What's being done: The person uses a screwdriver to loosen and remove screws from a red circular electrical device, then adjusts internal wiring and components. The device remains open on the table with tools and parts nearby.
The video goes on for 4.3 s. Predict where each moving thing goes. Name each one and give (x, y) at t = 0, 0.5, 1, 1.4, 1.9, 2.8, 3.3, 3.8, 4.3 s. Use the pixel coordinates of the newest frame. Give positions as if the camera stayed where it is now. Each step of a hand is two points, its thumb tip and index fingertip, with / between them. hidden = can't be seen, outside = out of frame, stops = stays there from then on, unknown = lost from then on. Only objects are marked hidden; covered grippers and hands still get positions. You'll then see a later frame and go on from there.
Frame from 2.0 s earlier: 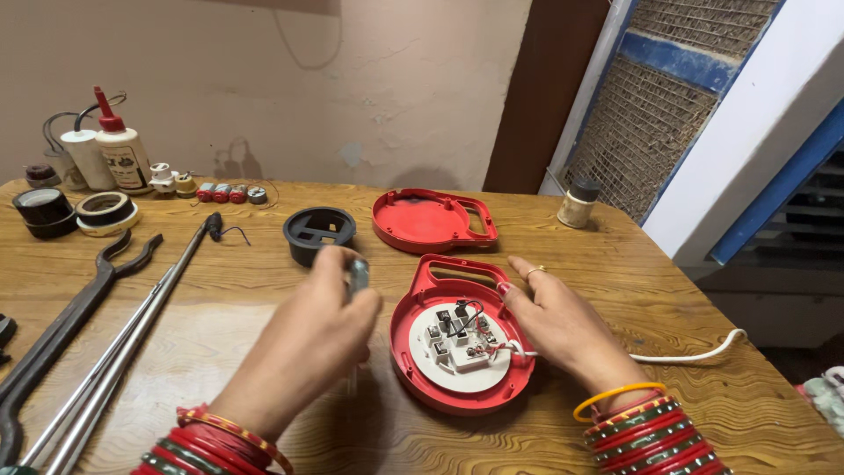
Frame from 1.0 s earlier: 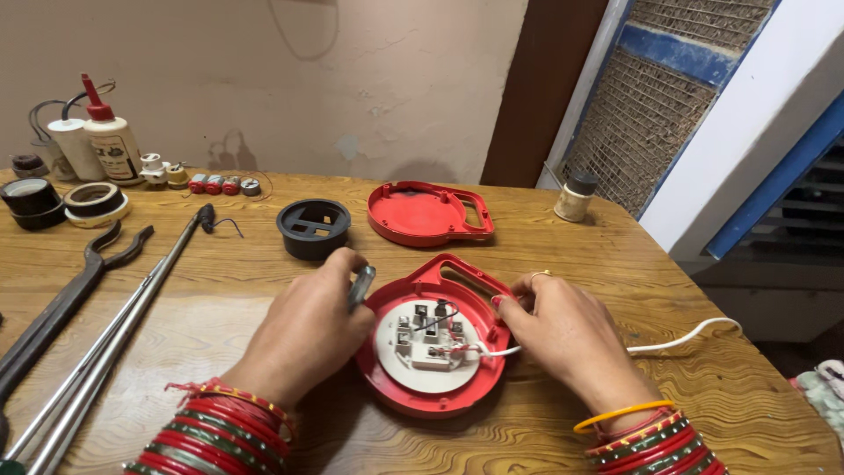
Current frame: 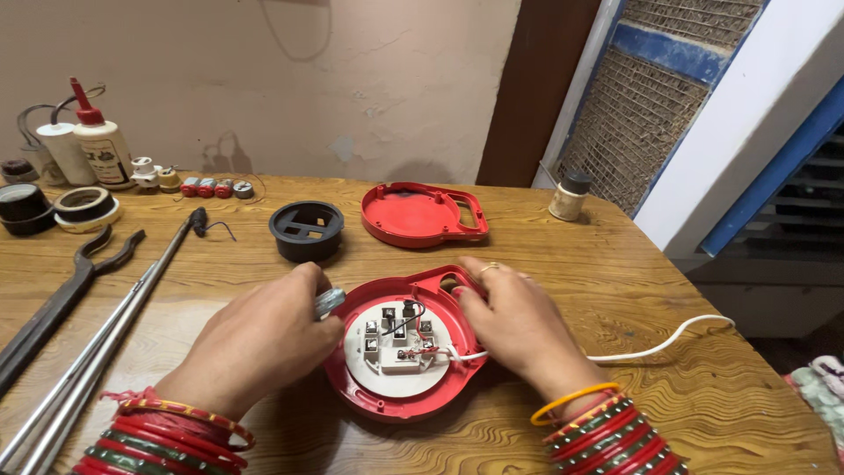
red round extension reel base with white socket plate: (402, 346) (425, 353) (443, 355) (439, 357) stops
clear blue tester screwdriver: (328, 302) (362, 287) (378, 280) (350, 222) (348, 257) (369, 272) (381, 279) (353, 283) (371, 288)
left hand: (325, 323)/(310, 300) (353, 308)/(354, 276) (390, 293)/(376, 281) (344, 222)/(350, 222) (334, 210)/(332, 217) (355, 237)/(336, 218) (381, 245)/(356, 226) (331, 247)/(311, 244) (371, 262)/(335, 247)
right hand: (463, 288)/(468, 257) (492, 296)/(496, 290) (512, 296)/(524, 300) (451, 315)/(457, 282) (427, 390)/(442, 288) (420, 359)/(430, 306) (418, 356)/(428, 308) (425, 349)/(432, 310) (437, 318)/(424, 310)

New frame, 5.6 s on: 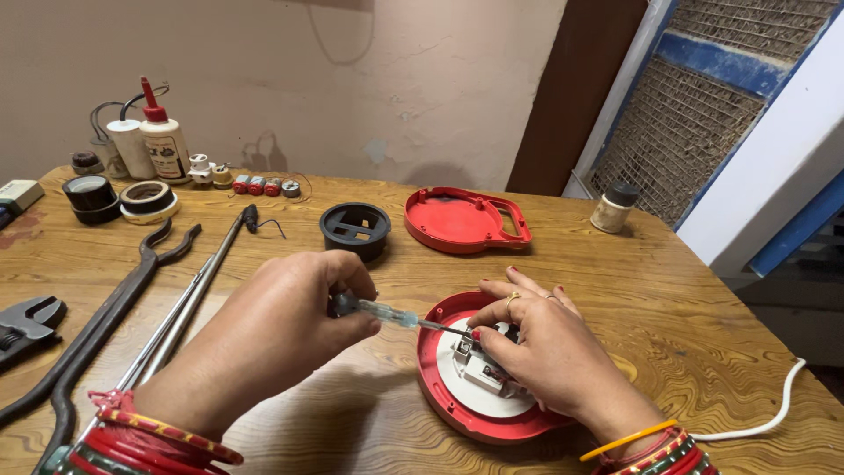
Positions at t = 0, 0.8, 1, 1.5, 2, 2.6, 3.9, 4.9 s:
clear blue tester screwdriver: (396, 317) (407, 313) (415, 315) (454, 282) (434, 301) (454, 336) (423, 316) (394, 314)
left hand: (369, 325)/(356, 305) (396, 324)/(382, 298) (409, 321)/(391, 304) (463, 297)/(445, 279) (449, 321)/(438, 300) (464, 351)/(465, 323) (425, 325)/(416, 302) (390, 309)/(380, 296)

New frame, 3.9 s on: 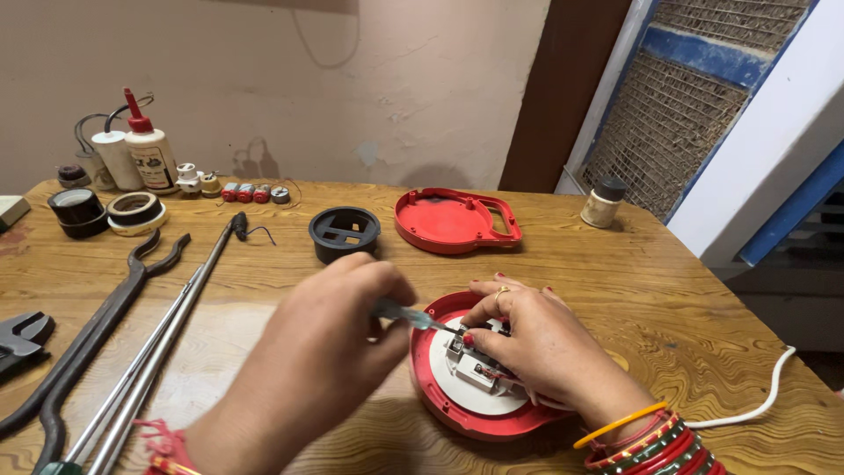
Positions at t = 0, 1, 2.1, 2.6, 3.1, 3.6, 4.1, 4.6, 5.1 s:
clear blue tester screwdriver: (410, 317) (384, 315) (398, 307) (424, 292) (387, 307) (406, 303) (418, 307) (387, 311) (394, 304)
left hand: (412, 326)/(403, 303) (379, 310)/(370, 298) (379, 310)/(386, 283) (427, 289)/(422, 273) (367, 296)/(372, 290) (392, 297)/(391, 282) (398, 301)/(404, 283) (372, 301)/(375, 291) (387, 297)/(384, 277)

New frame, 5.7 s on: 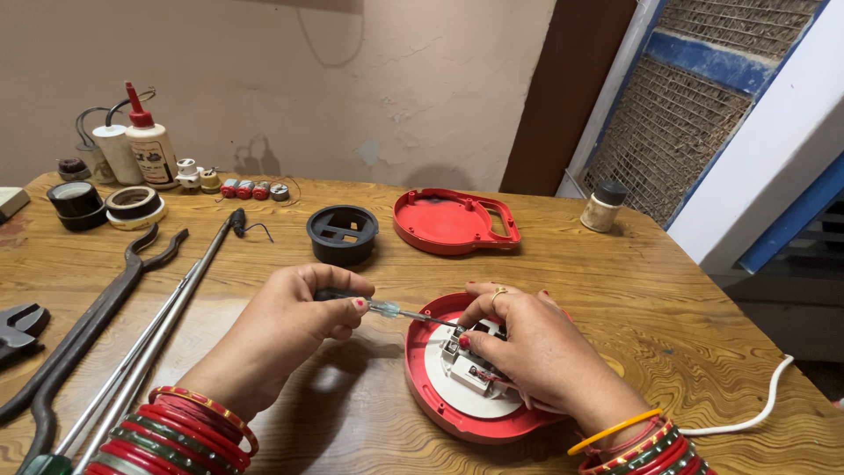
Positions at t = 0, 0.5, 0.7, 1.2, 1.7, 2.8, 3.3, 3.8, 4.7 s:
clear blue tester screwdriver: (382, 309) (385, 306) (385, 305) (384, 308) (382, 311) (383, 308) (381, 303) (375, 292) (361, 313)
left hand: (364, 303)/(368, 292) (372, 297)/(373, 289) (373, 297)/(371, 290) (375, 299)/(376, 292) (359, 311)/(367, 297) (373, 298)/(367, 285) (370, 294)/(363, 286) (367, 284)/(360, 275) (334, 328)/(326, 318)
right hand: (462, 340)/(464, 323) (466, 340)/(464, 324) (466, 339)/(467, 325) (464, 339)/(466, 323) (462, 338)/(465, 324) (462, 338)/(467, 318) (474, 326)/(465, 321) (466, 333)/(466, 316) (466, 331)/(466, 317)

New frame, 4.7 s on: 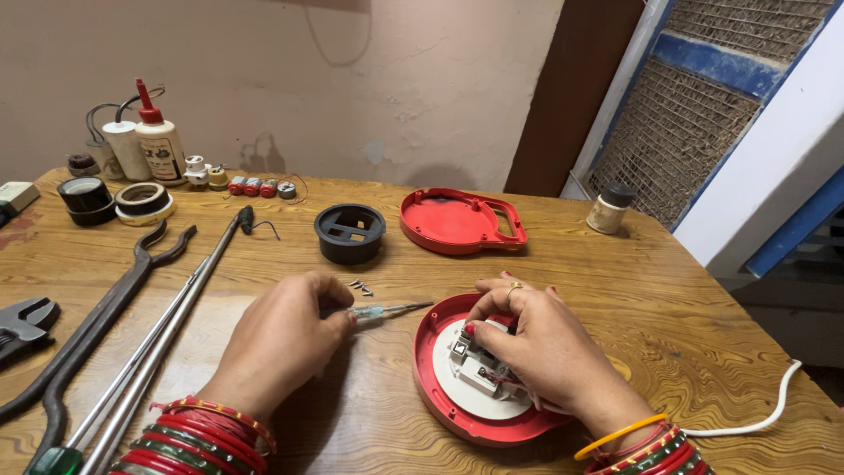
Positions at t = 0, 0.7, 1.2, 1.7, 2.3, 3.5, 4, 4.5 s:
clear blue tester screwdriver: (369, 314) (375, 271) (401, 310) (409, 317) (413, 320) (416, 324) (430, 329) (421, 323)
left hand: (343, 328)/(334, 318) (360, 257)/(356, 253) (396, 284)/(386, 285) (403, 306)/(393, 294) (412, 314)/(400, 302) (418, 323)/(417, 318) (448, 351)/(436, 327) (420, 307)/(406, 302)
right hand: (474, 334)/(473, 319) (468, 370)/(469, 314) (468, 368)/(471, 327) (470, 361)/(466, 323) (466, 360)/(466, 325) stops

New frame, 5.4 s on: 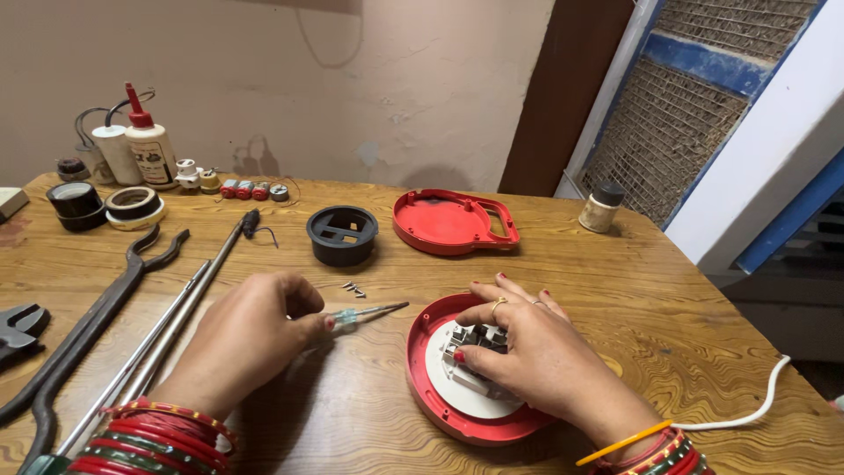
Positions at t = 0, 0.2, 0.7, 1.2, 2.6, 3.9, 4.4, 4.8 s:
clear blue tester screwdriver: (347, 318) (346, 326) (303, 346) (303, 346) (303, 346) (303, 346) (303, 346) hidden
small metal socket terminal: hidden hidden hidden hidden hidden (459, 336) (461, 317) (405, 265)
left hand: (331, 322)/(310, 317) (323, 332)/(308, 321) (445, 334)/(430, 321) (435, 343)/(434, 335) (452, 352)/(439, 337) (451, 358)/(441, 337) (449, 328)/(443, 313) (383, 279)/(383, 263)
right hand: (459, 355)/(458, 320) (465, 347)/(462, 313) (466, 336)/(467, 322) (467, 335)/(468, 323) (469, 333)/(470, 327) (471, 324)/(474, 319) (474, 310)/(476, 307) (433, 270)/(414, 262)

